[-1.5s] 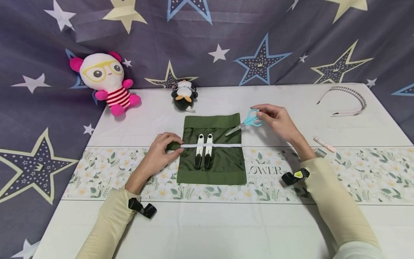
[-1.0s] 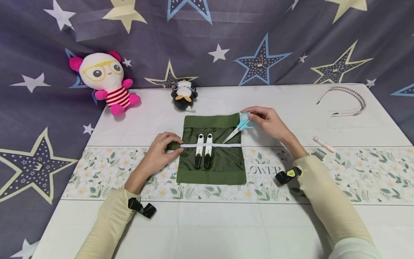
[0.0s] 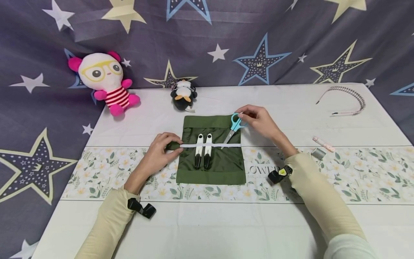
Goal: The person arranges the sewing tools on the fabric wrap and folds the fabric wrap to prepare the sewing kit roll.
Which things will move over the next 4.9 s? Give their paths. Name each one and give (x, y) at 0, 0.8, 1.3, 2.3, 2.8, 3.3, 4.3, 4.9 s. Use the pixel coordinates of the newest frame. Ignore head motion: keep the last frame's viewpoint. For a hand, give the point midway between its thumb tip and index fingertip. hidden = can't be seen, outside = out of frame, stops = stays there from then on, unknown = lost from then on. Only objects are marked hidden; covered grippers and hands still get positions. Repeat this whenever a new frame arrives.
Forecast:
small scissors with turquoise handles: (233, 129) (227, 132) (224, 135) (223, 139) (222, 141) stops
right hand: (233, 115) (224, 117) (221, 120) (217, 124) stops

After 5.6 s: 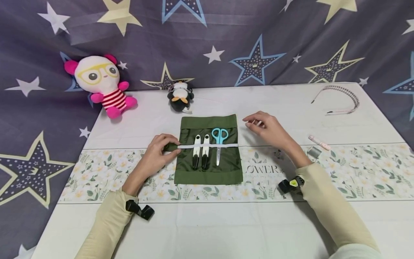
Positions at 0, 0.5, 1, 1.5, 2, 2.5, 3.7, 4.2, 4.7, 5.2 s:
pale pink stick-shaped sewing tool: (319, 142) (319, 142) (319, 142) (319, 142) (319, 142) (318, 142) (318, 142) (311, 136) (299, 129) (280, 125)
right hand: (241, 123) (272, 120) (298, 123) (314, 131) (322, 139) (320, 144) (321, 140) (315, 133) (303, 126) (283, 121)

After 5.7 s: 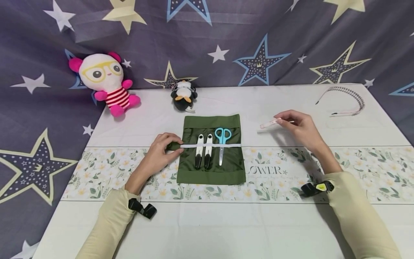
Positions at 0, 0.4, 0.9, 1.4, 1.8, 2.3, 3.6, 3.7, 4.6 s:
pale pink stick-shaped sewing tool: (271, 123) (258, 121) (244, 122) (231, 122) (220, 122) (203, 127) (190, 136) stops
right hand: (272, 119) (259, 117) (245, 116) (232, 116) (220, 117) (202, 120) (187, 128) (187, 128) (183, 129)

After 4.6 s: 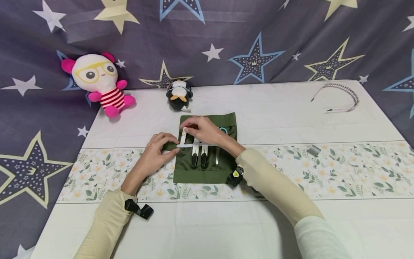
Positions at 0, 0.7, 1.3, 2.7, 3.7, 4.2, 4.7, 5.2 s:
right hand: (179, 128) (180, 128) (178, 132) (177, 137) (179, 135) (188, 129) (206, 124) (229, 122)

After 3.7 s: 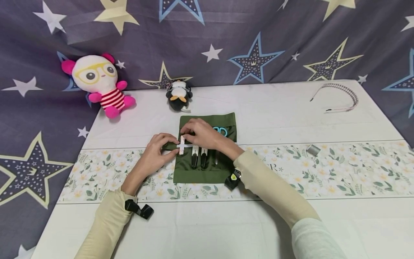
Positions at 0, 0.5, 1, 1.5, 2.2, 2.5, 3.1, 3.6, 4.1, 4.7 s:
left hand: (175, 147) (176, 147) (176, 148) (176, 147) (176, 147) (176, 147) (176, 144) (178, 143) (186, 140) (204, 142)
right hand: (179, 135) (188, 129) (206, 124) (228, 122) (263, 121) (276, 122) (306, 130) (314, 141) (312, 150) (310, 149)

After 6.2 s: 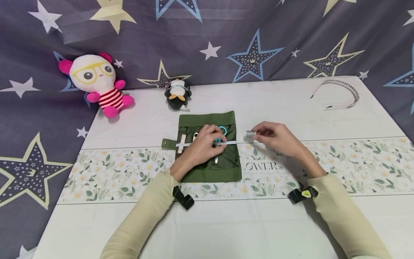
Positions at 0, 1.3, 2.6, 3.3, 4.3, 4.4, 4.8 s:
gray thread spool: (251, 136) (233, 135) (231, 137) stops
right hand: (249, 135) (228, 133) stops

